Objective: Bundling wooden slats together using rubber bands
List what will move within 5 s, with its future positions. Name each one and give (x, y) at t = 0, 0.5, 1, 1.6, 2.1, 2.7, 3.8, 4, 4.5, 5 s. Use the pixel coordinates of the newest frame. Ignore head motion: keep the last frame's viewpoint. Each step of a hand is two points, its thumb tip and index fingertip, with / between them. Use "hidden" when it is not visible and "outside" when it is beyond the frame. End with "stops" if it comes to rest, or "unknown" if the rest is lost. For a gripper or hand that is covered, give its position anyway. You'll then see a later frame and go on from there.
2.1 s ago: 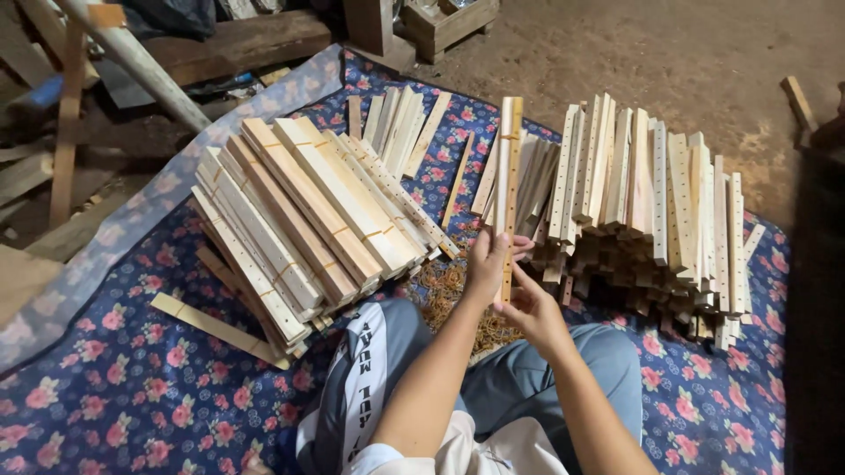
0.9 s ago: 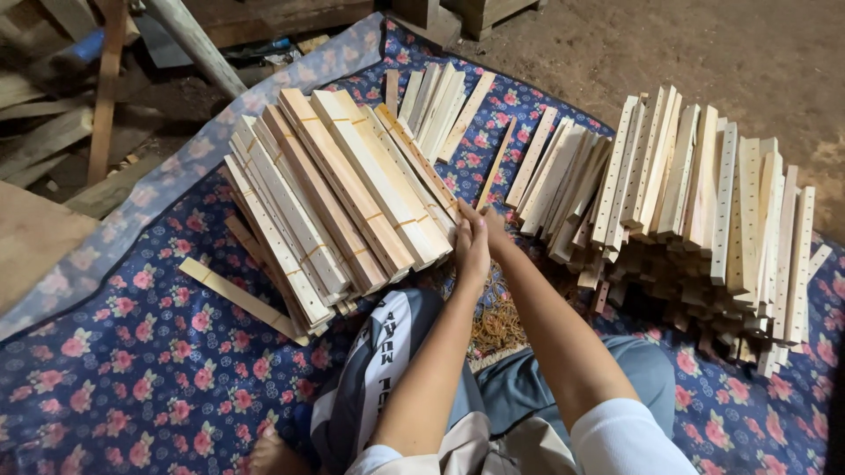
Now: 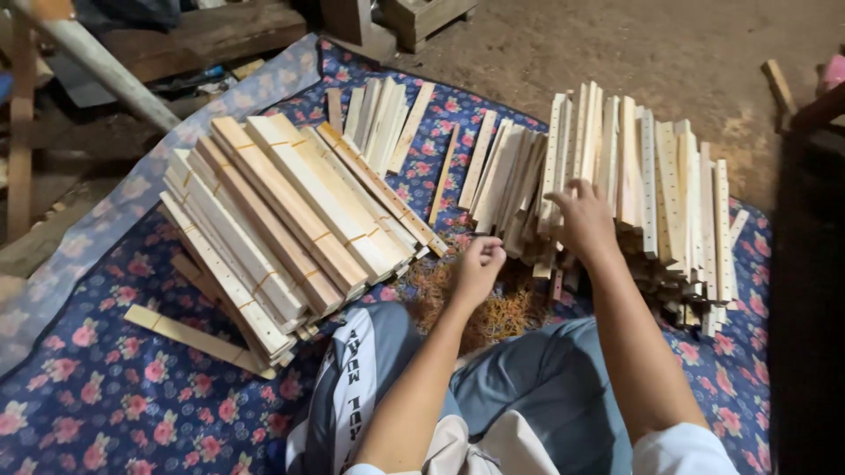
bundle of pinkish wooden slats: (585, 152) (637, 154) (633, 164) (503, 213) (496, 210) (484, 218) (476, 226) (486, 235) (499, 232) (490, 223)
orange rubber band: hidden hidden hidden hidden hidden hidden (512, 265) (514, 247) (523, 236) hidden
left hand: (502, 250)/(499, 243) (569, 262)/(570, 247) (640, 192)/(659, 145) (530, 215)/(523, 213) (520, 212)/(521, 169) (499, 205)/(486, 170) (505, 221)/(490, 217) (522, 246)/(499, 225) (520, 232)/(512, 223) (504, 236)/(504, 227)
right hand: (554, 233)/(548, 199) (623, 210)/(617, 201) (632, 191)/(629, 177) (643, 197)/(639, 189) (681, 92)/(685, 80) (502, 203)/(495, 183) (508, 265)/(515, 252) (516, 247)/(521, 241) (571, 220)/(557, 230) (489, 237)/(491, 209)

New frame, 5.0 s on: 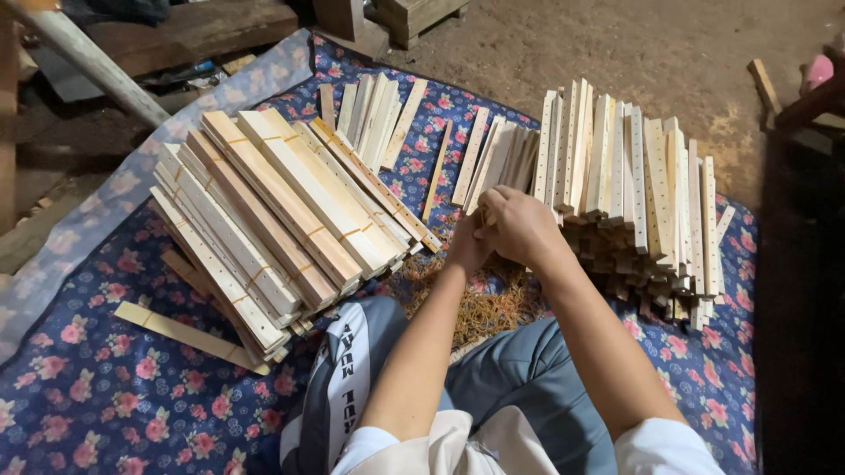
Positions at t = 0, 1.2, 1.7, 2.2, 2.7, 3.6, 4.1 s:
bundle of pinkish wooden slats: (486, 219) (497, 226) (533, 231) (515, 228) (492, 177) (490, 245) (479, 225)
left hand: (500, 233)/(500, 224) (505, 247)/(502, 220) (513, 252)/(511, 239) (521, 231)/(519, 212) (508, 159)/(485, 141) (496, 240)/(480, 195) (502, 221)/(495, 205)
right hand: (485, 233)/(487, 205) (481, 207)/(489, 178) (507, 234)/(511, 234) (509, 185)/(505, 203) (492, 296)/(497, 255) (512, 226)/(501, 216) (490, 297)/(483, 289)

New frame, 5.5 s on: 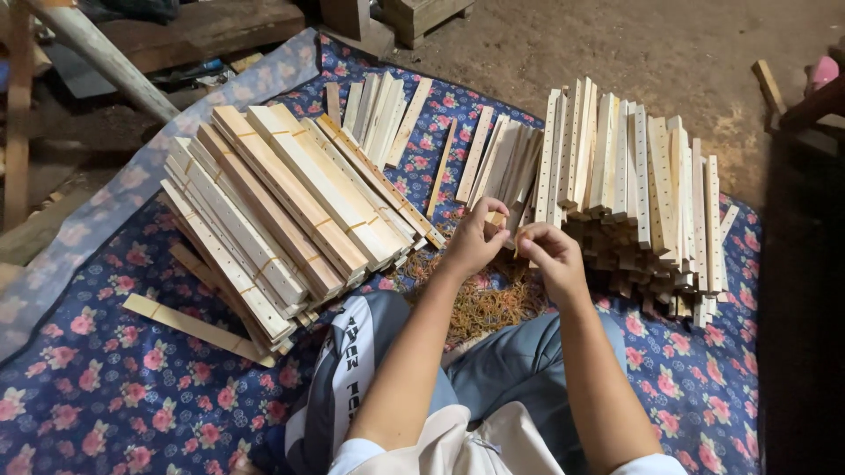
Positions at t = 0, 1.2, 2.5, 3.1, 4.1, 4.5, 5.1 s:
bundle of pinkish wooden slats: (492, 224) (507, 235) (510, 229) (497, 221) (539, 232) (585, 220) (548, 237)
orange rubber band: (514, 240) hidden (519, 219) hidden (558, 196) (621, 189) (609, 234)
left hand: (505, 233)/(505, 211) (515, 257)/(505, 243) (508, 254)/(498, 241) (489, 254)/(491, 228) (507, 298)/(507, 271) (509, 281)/(512, 268) (472, 235)/(452, 218)
right hand: (518, 242)/(521, 245) (515, 248)/(504, 206) (497, 214)/(543, 171) (499, 221)/(511, 191) (562, 203)/(565, 197) (634, 191)/(643, 189) (605, 229)/(637, 221)

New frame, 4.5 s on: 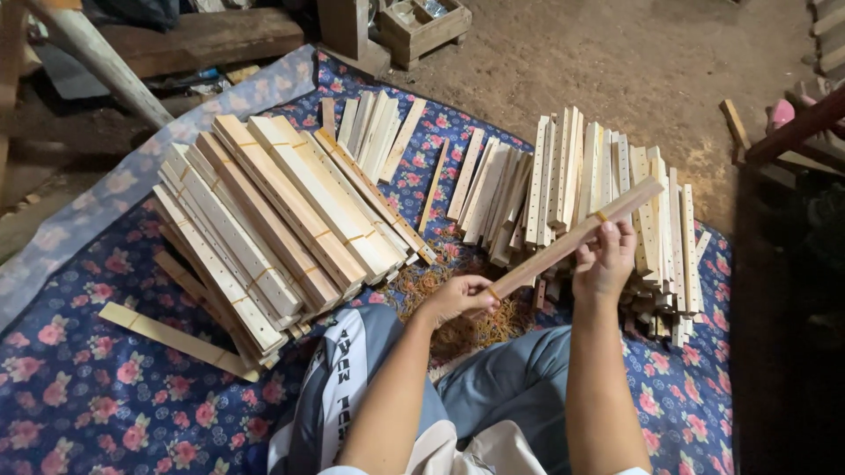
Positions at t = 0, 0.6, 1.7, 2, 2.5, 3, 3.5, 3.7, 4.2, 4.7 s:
bundle of pinkish wooden slats: (568, 244) (537, 258) (515, 274) (525, 278) (516, 274) (559, 273) (479, 261) (436, 233) (353, 191) (347, 186)
orange rubber band: (602, 216) (590, 258) (570, 284) (579, 288) (568, 282) (518, 257) (468, 232) (414, 203) (325, 161) (308, 152)
left hand: (495, 300)/(497, 288) (461, 254)/(441, 236) (442, 250)/(447, 253) (450, 251)/(453, 256) (436, 248)/(445, 253) (528, 327)/(527, 292) (476, 280)/(470, 267) (440, 247)/(408, 225) (414, 243)/(391, 222) (428, 246)/(396, 220)
right hand: (613, 219)/(621, 217) (586, 253)/(615, 247) (572, 286)/(575, 288) (586, 285)/(586, 285) (576, 288)/(598, 278) (571, 238)/(597, 234) (468, 257)/(475, 236) (457, 309)/(460, 285) (386, 245)/(385, 226) (377, 236)/(369, 215)

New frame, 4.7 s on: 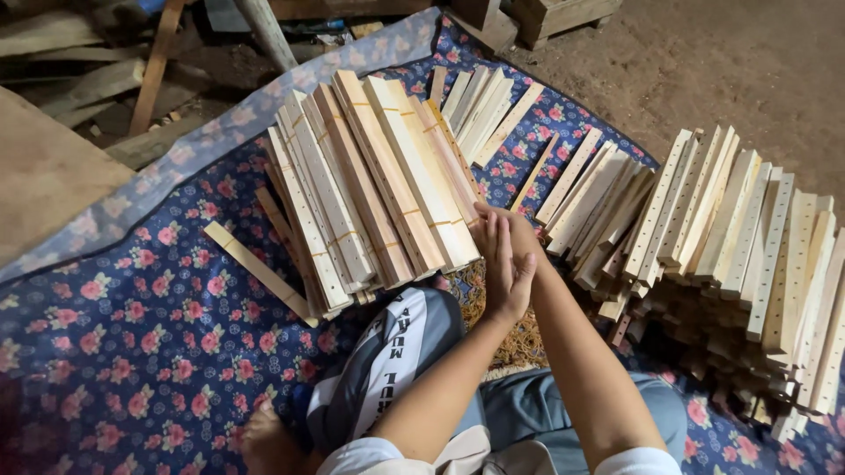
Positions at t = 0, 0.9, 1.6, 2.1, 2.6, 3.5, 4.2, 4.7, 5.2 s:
bundle of pinkish wooden slats: (452, 165) (462, 163) (464, 162) (464, 162) (476, 175) stops
bundle of pale wooden slats: hidden hidden hidden hidden hidden (759, 196) (831, 204) (679, 313) (599, 274)
left hand: (535, 254)/(506, 217) (526, 242)/(500, 217) (526, 239)/(502, 217) (526, 240)/(501, 217) (557, 254)/(526, 213) (639, 305)/(647, 295) (633, 302)/(641, 288) (686, 294)/(737, 277) (613, 286)/(619, 268)
right hand: (480, 228)/(476, 204) (489, 224)/(482, 201) (487, 222)/(486, 198) (484, 220)/(488, 198) (516, 216)/(521, 187) (683, 250)/(683, 248) outside/(842, 234) (752, 342)/(767, 318) (750, 261)/(743, 275)

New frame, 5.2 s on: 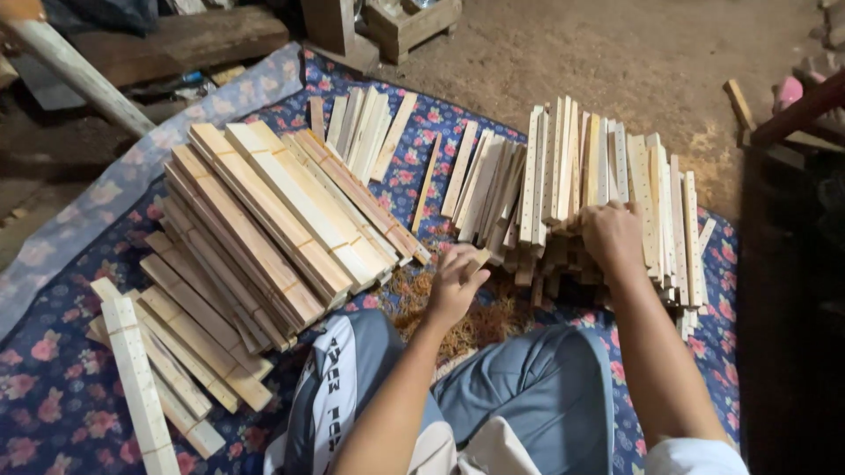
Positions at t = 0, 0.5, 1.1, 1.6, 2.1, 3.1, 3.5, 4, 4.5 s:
bundle of pale wooden slats: (473, 264) (458, 258) (444, 260) (451, 268) (456, 264) (491, 277) (480, 262) (486, 265) (501, 270)
orange rubber band: hidden hidden hidden hidden (481, 292) (487, 284) (491, 278) (490, 273) hidden
left hand: (487, 271)/(487, 253) (470, 258)/(473, 240) (468, 265)/(459, 251) (476, 270)/(459, 264) (481, 270)/(466, 263) (490, 296)/(494, 269) (489, 281)/(478, 254) (501, 280)/(486, 261) (482, 295)/(485, 271)
right hand: (590, 215)/(590, 227) (806, 262)/(818, 204) (460, 293)/(470, 282) (477, 302)/(475, 296) (481, 300)/(482, 294) (497, 287)/(482, 250) (507, 279)/(505, 257) (486, 279)/(569, 228) (470, 276)/(486, 241)

